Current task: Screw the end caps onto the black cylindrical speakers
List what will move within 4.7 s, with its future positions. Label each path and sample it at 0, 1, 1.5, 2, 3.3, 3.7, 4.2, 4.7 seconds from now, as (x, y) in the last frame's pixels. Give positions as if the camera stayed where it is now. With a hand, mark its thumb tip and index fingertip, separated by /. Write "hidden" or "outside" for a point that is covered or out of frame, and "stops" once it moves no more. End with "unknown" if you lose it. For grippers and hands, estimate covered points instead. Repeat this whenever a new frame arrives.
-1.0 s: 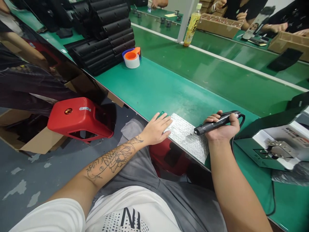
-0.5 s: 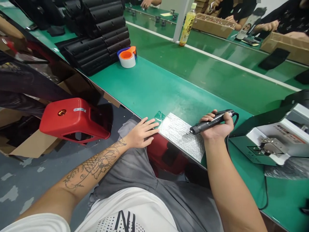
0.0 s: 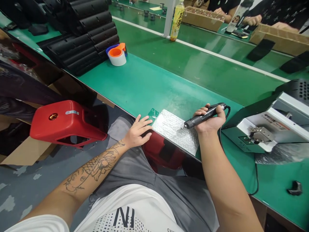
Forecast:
left hand: (149, 132)/(152, 129) (175, 138)/(176, 123) (165, 143)/(171, 140) (166, 147)/(185, 143) (169, 152)/(192, 150) (168, 152)/(190, 151) (168, 152)/(189, 151) (162, 153)/(171, 148)

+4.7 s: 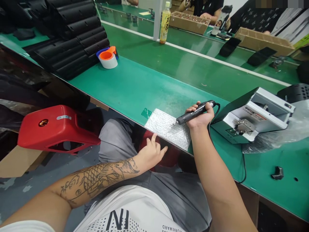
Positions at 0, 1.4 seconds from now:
left hand: (157, 151)/(166, 146) (144, 128)/(141, 130)

